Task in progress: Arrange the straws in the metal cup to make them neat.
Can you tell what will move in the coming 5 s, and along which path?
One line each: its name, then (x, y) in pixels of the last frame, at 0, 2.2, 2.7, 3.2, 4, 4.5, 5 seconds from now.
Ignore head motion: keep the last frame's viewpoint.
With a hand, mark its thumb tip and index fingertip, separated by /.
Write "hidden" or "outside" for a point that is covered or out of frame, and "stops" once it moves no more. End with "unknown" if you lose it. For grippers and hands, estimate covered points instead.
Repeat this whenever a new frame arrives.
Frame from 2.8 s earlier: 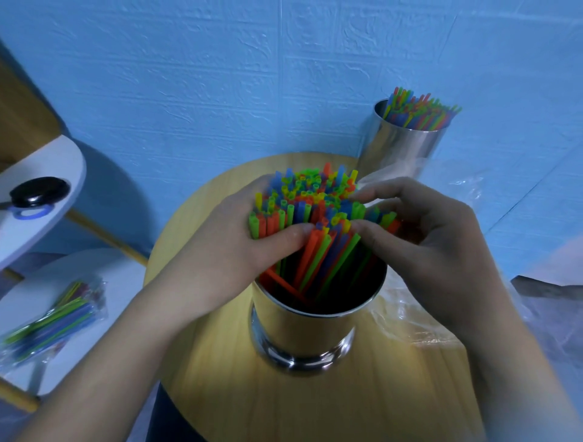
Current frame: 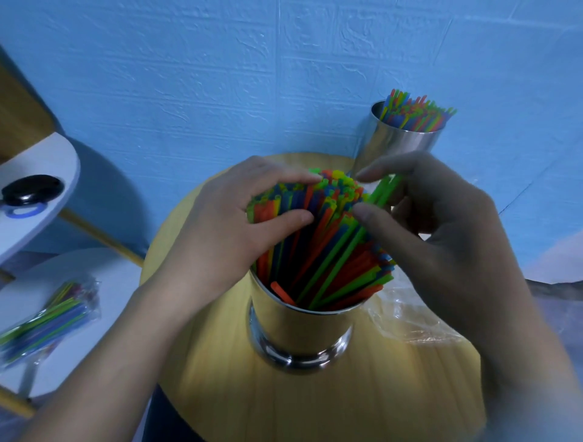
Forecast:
bunch of multicolored straws: (319, 235) (323, 244) (328, 248) stops
pair of yellow straws: hidden hidden (299, 198) (300, 186) (317, 164) (330, 190) (344, 216)
left hand: (313, 215)/(320, 177) (297, 208)/(306, 196) (307, 209)/(311, 206) (310, 163)/(315, 147) (245, 120)/(247, 123) (271, 162)/(288, 155) (313, 196)/(325, 183)

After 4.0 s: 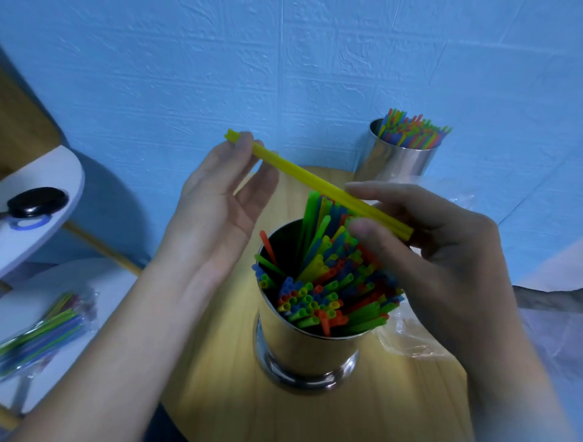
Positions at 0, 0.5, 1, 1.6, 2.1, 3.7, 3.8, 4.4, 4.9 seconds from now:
pair of yellow straws: (319, 185) (332, 210) (345, 235) (323, 251) (323, 251) hidden hidden hidden hidden
pair of green straws: hidden hidden (303, 232) (299, 231) (300, 206) hidden hidden hidden (326, 249)
left hand: (250, 142)/(252, 144) (275, 181)/(290, 174) (315, 213)/(326, 201) (322, 215)/(326, 201) (305, 182)/(308, 177) unknown

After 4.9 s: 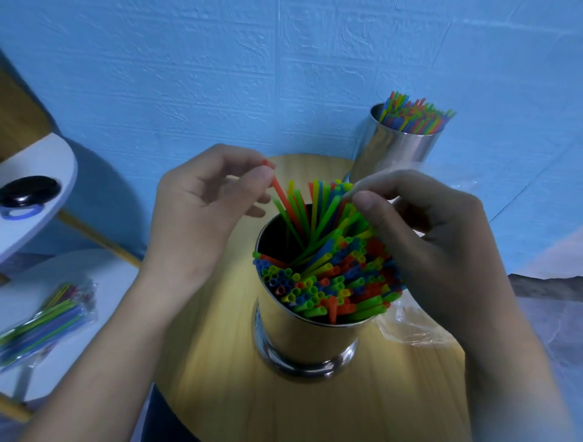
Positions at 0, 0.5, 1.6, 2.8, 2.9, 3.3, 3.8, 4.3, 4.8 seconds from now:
red straw: (286, 204) (253, 174) (429, 168) hidden hidden hidden hidden hidden hidden
pair of red straws: hidden hidden hidden (314, 217) (314, 212) (299, 171) (245, 139) (263, 144) (365, 152)
left hand: (266, 173)/(270, 170) (191, 132)/(196, 137) (290, 200)/(294, 182) (315, 198)/(320, 192) (316, 187)/(319, 183) (270, 118)/(278, 110) (168, 77)/(173, 69) (161, 103)/(165, 94) (243, 155)/(248, 148)
right hand: (358, 191)/(351, 197) (365, 203)/(345, 198) (508, 122)/(466, 152) (358, 205)/(348, 209) (359, 205)/(348, 209) (361, 205)/(346, 209) (359, 207)/(347, 195) (350, 196)/(356, 163) (411, 163)/(412, 165)

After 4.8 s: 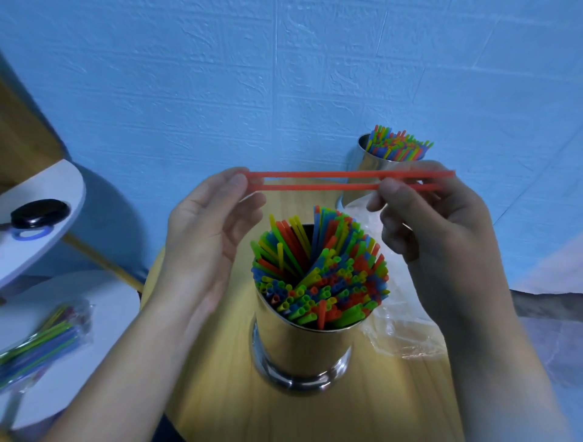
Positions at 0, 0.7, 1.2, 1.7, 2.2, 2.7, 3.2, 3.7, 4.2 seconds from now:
pair of red straws: (346, 180) hidden hidden hidden (324, 254) stops
red straw: hidden hidden hidden hidden hidden (303, 237) (302, 213) (258, 183) (301, 195)

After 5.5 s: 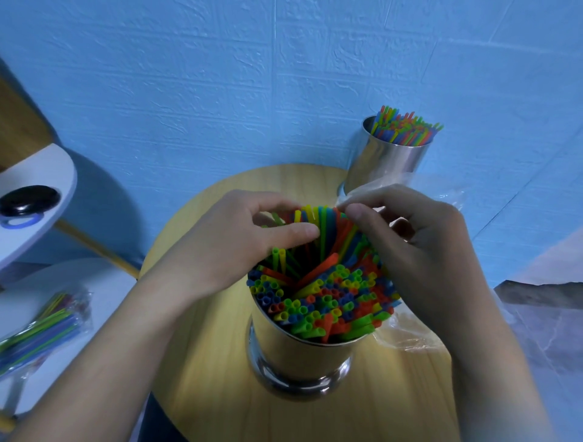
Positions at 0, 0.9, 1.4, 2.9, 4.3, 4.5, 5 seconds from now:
yellow and red straw pair: hidden (321, 233) (311, 221) (386, 183) (340, 244) stops
left hand: (318, 228)/(321, 220) (322, 210)/(323, 209) (305, 191)/(308, 188) (262, 181)/(271, 187) (312, 222)/(311, 218) (314, 221)/(313, 218) (322, 225)/(319, 222)
right hand: (354, 206)/(341, 216) (357, 215)/(345, 220) (356, 214)/(344, 219) (414, 170)/(394, 169) (360, 198)/(339, 218) stops

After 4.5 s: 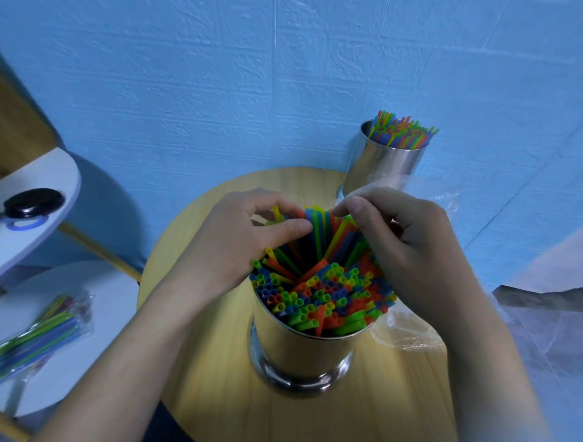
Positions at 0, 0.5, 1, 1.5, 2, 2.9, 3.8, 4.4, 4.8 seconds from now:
bunch of multicolored straws: (323, 275) (323, 275) (321, 275) (323, 277) (323, 277) (325, 284) (331, 284) stops
blue and red straw pair: hidden (311, 238) (307, 191) (261, 163) (349, 179) (358, 229) hidden hidden hidden
left hand: (313, 221)/(312, 218) (321, 225)/(317, 222) (296, 158)/(298, 160) (200, 103)/(206, 96) (258, 163)/(262, 165) (315, 234)/(323, 220) (354, 223)/(347, 220) (342, 206)/(340, 210) (334, 211)/(339, 208)
right hand: (356, 199)/(337, 219) (355, 201)/(338, 220) (350, 211)/(338, 219) (341, 221)/(334, 209) (397, 179)/(387, 172) (347, 210)/(357, 205) (354, 230)/(359, 237) (360, 213)/(342, 227) (351, 215)/(346, 216)

